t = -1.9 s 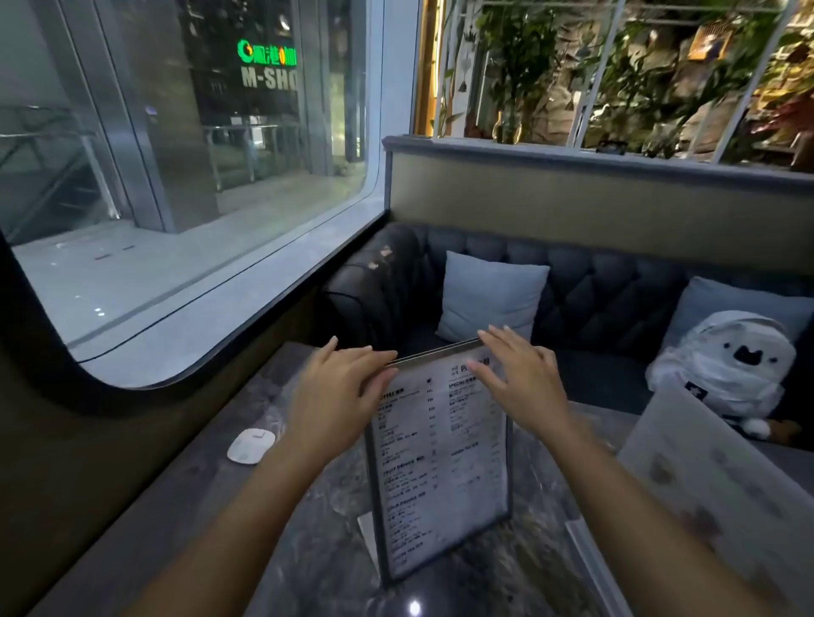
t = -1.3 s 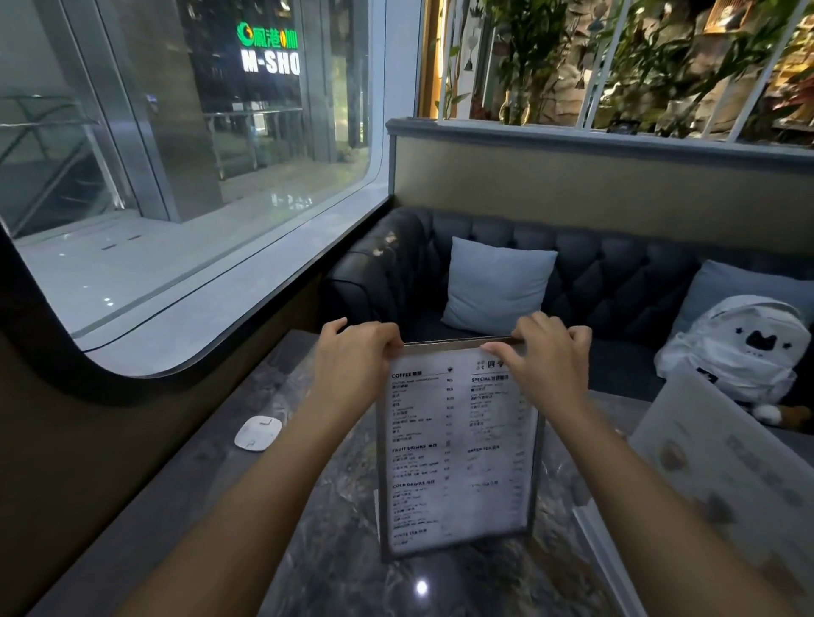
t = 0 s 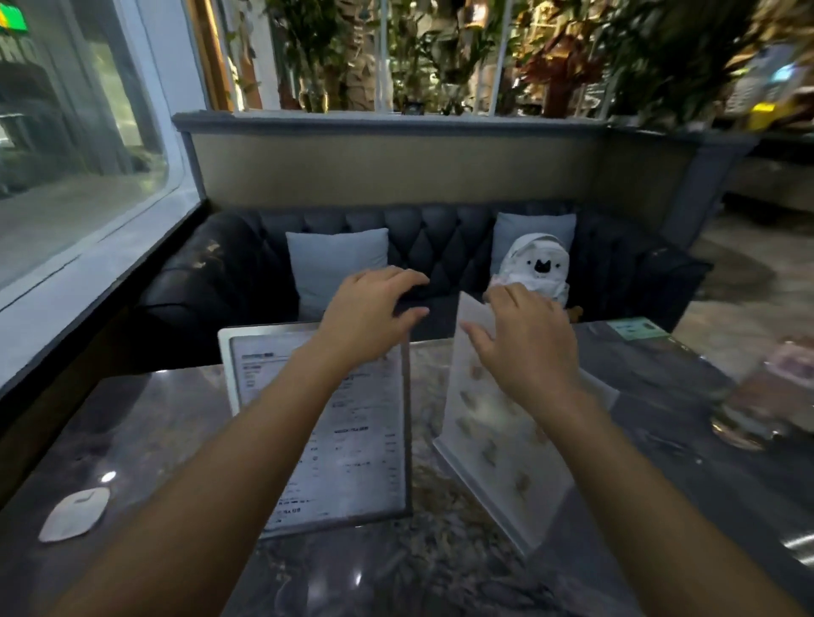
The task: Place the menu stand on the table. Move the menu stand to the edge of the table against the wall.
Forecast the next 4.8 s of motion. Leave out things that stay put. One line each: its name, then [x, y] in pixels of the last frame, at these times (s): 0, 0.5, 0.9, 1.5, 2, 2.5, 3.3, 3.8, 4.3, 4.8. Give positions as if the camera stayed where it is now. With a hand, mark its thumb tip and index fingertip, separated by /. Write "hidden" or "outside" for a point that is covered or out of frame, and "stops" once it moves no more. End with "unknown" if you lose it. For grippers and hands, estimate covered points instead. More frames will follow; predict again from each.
clear acrylic picture menu stand: [515, 426] [528, 430] [520, 412] [511, 411] stops
left hand: [425, 305]/[425, 275] [501, 314]/[520, 312] [478, 317]/[512, 309] [481, 321]/[507, 308] [476, 315]/[474, 280] [310, 317]/[303, 292] [243, 363]/[229, 347] [248, 422]/[254, 417] [232, 427]/[235, 429] [223, 449]/[224, 437]
right hand: [466, 318]/[488, 300] [580, 351]/[595, 372] [587, 333]/[587, 340] [578, 323]/[580, 326] [547, 315]/[558, 292] [384, 311]/[390, 278] [358, 341]/[414, 306] [377, 390]/[392, 383] [367, 409]/[385, 397] [386, 425]/[396, 416]

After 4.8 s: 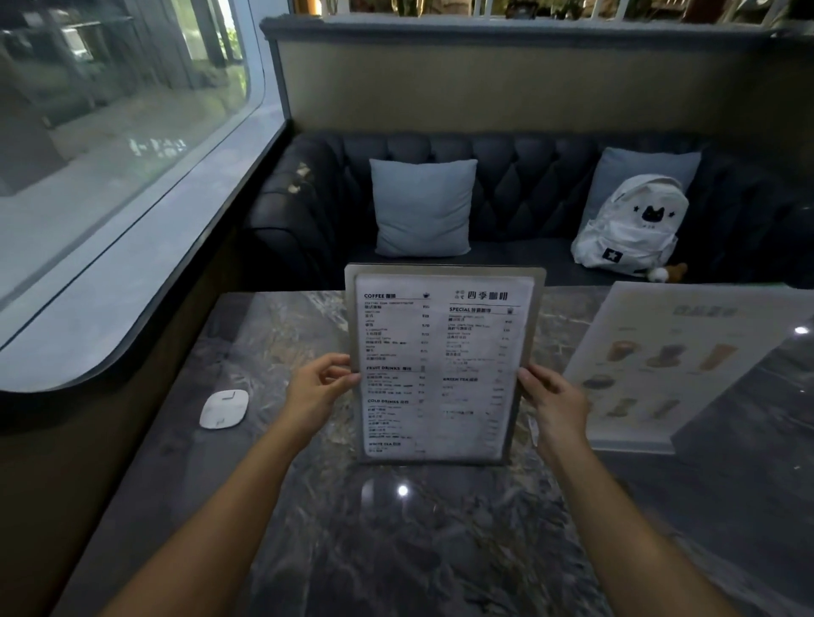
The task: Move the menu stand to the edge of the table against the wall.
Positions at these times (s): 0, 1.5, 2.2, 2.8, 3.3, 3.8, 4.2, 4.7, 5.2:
gray-framed text menu stand: [439, 368] [51, 582] outside outside [17, 612] outside outside outside outside
left hand: [360, 375]/[361, 365] outside outside outside outside outside outside outside [171, 608]/[144, 604]
right hand: [514, 371]/[520, 363] [171, 464]/[163, 455] [113, 511]/[109, 498] [172, 539]/[194, 539] [178, 534]/[191, 523] [161, 529]/[182, 525] [140, 531]/[161, 525] [174, 524]/[175, 511] [274, 489]/[274, 444]

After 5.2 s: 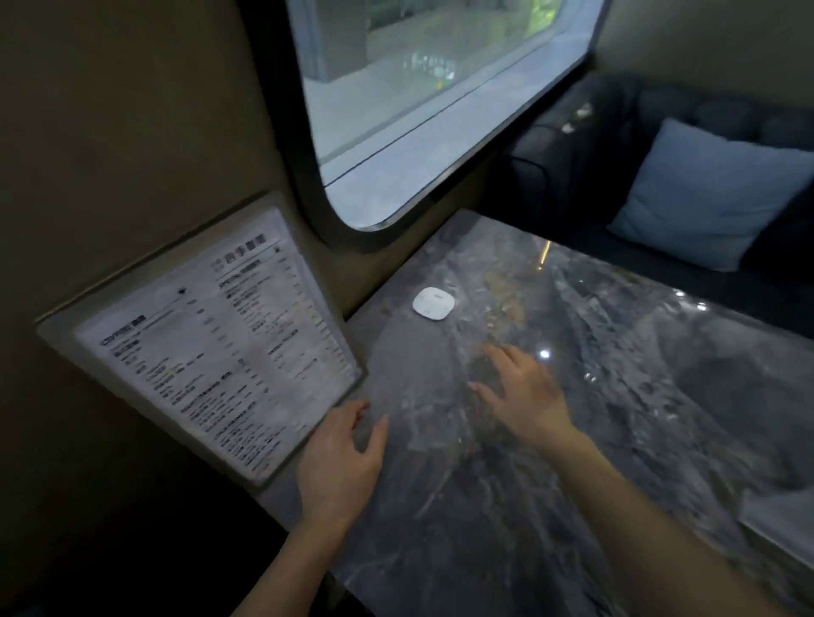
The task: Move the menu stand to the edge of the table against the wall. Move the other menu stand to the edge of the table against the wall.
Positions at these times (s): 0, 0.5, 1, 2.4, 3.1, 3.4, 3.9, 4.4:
clear acrylic picture menu stand: hidden outside outside [630, 304] [436, 256] [429, 245] [397, 216] [373, 213]
left hand: [383, 415]/[366, 401] [674, 433]/[654, 403] outside [530, 296]/[538, 288] [374, 263]/[374, 269] [369, 194]/[361, 195] [340, 189]/[334, 194] [334, 189]/[327, 195]
right hand: [470, 385]/[483, 351] [766, 492]/[808, 453] outside [688, 315]/[698, 319] [487, 242]/[494, 246] [485, 241]/[489, 247] [451, 206]/[456, 215] [418, 194]/[415, 208]

